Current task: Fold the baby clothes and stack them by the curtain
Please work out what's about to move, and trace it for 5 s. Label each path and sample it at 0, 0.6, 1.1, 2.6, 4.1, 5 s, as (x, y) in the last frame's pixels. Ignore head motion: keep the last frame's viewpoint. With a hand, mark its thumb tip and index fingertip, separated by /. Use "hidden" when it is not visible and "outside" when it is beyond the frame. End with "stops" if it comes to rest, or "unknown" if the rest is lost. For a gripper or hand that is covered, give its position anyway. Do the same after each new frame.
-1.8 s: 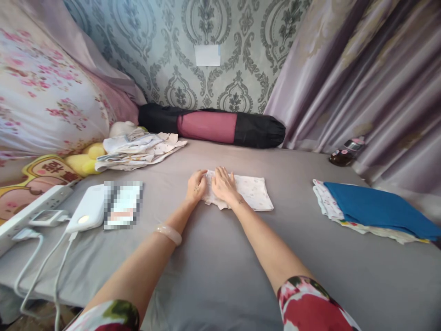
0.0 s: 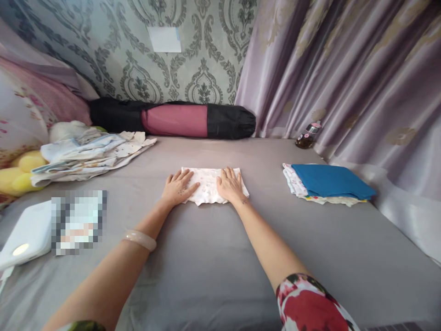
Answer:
folded pale pink patterned baby garment: (212, 186) (212, 186) (214, 185) (219, 183) (345, 176) (335, 178)
left hand: (197, 184)/(194, 173) (197, 184)/(194, 173) (192, 181)/(189, 171) (197, 167)/(190, 170) (314, 170)/(306, 173) (306, 176)/(304, 171)
right hand: (219, 178)/(222, 170) (227, 178)/(232, 170) (235, 175)/(234, 172) (245, 177)/(247, 179) (376, 168)/(372, 169) (359, 169)/(354, 169)

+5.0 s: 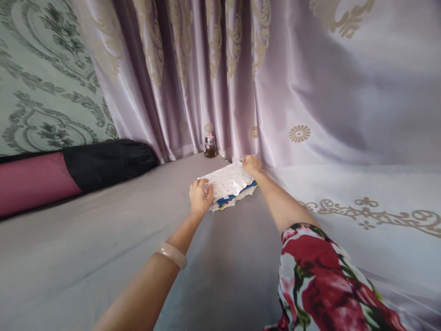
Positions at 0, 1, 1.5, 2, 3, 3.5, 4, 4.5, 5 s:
folded pale pink patterned baby garment: (228, 179) (164, 204) stops
left hand: (210, 186)/(209, 182) (201, 209)/(201, 196) (64, 261)/(64, 250) (54, 266)/(54, 257) (55, 264)/(57, 256) (51, 265)/(52, 260) outside/(3, 282) outside unknown
right hand: (244, 161)/(243, 162) (232, 168)/(234, 165) (221, 171)/(222, 171) (215, 172)/(216, 171) unknown

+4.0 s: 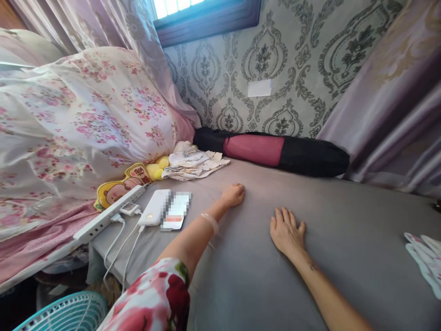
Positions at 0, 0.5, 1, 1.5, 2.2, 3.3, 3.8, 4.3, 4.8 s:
white baby top with blue trim: (186, 159) (189, 158) (195, 151) (217, 157) (262, 188) (272, 198) (285, 204) (298, 223) (300, 232)
left hand: (243, 192)/(244, 191) (193, 171)/(194, 170) (190, 146)/(189, 148) (220, 143)/(219, 144) (272, 172)/(277, 177) (249, 214)/(256, 204) (262, 206)/(262, 207) (260, 207)/(259, 209) (263, 213)/(261, 212)
right hand: (275, 219)/(276, 210) (275, 220)/(277, 210) (275, 220)/(277, 210) (275, 220)/(277, 210) (277, 216)/(289, 201) (307, 218)/(306, 195) (323, 216)/(317, 195) (331, 230)/(315, 225) (333, 236)/(319, 232)

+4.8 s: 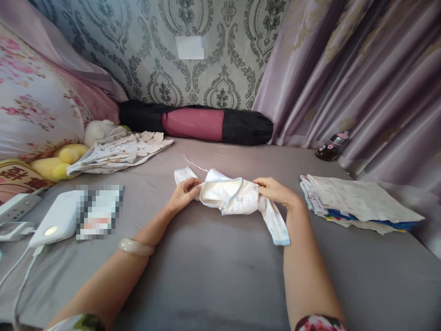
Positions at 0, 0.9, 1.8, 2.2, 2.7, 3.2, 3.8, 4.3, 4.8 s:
white baby top with blue trim: (229, 194) (227, 201) (218, 212) (220, 169) (225, 166) (227, 164) (218, 221) (224, 215) (224, 214)
left hand: (203, 186)/(203, 185) (202, 190)/(199, 191) (188, 147)/(181, 148) (195, 123)/(190, 123) unknown
right hand: (257, 190)/(249, 189) (242, 191)/(243, 196) (273, 161)/(267, 160) (277, 136)/(267, 140) (265, 131)/(258, 134) (273, 128)/(264, 128) (260, 156)/(262, 163) (245, 180)/(244, 180) (239, 178)/(238, 179)

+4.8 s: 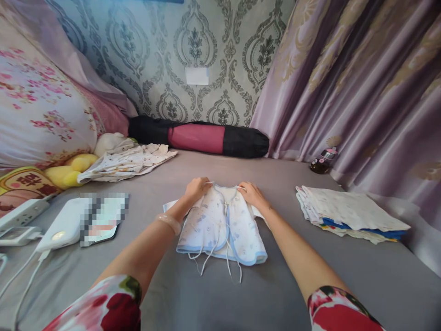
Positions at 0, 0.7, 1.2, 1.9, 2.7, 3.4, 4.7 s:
white baby top with blue trim: (224, 223) (223, 202) (221, 198) stops
left hand: (211, 184)/(209, 184) (215, 170)/(213, 172) (196, 172)/(188, 180) (172, 175)/(172, 175) (168, 173)/(164, 172) (194, 219)/(194, 203) (220, 214)/(222, 207)
right hand: (239, 188)/(237, 189) (237, 175)/(237, 176) (260, 174)/(256, 185) (276, 185)/(275, 183) (279, 187)/(283, 185) (255, 228)/(255, 215) (227, 211)/(228, 204)

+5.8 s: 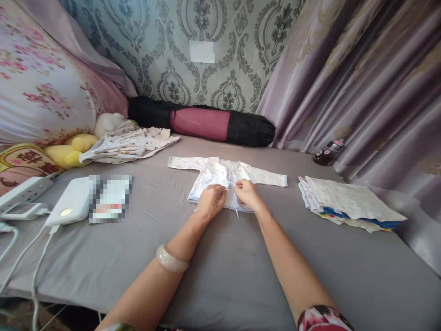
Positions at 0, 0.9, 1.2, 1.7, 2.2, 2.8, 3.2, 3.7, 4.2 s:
left hand: (225, 192)/(228, 194) (221, 187)/(219, 181) (219, 195)/(224, 188) (222, 192)/(224, 193) (221, 195)/(225, 192) (220, 195)/(225, 193) (220, 195)/(225, 192) (221, 194)/(223, 193) (227, 198)/(229, 188)
right hand: (235, 188)/(233, 188) (238, 184)/(232, 181) (242, 195)/(247, 185) (232, 166)/(230, 172) (226, 171)/(226, 172) (235, 172)/(228, 170) (234, 170)/(231, 169) (230, 172)/(229, 169) (232, 193)/(233, 183)

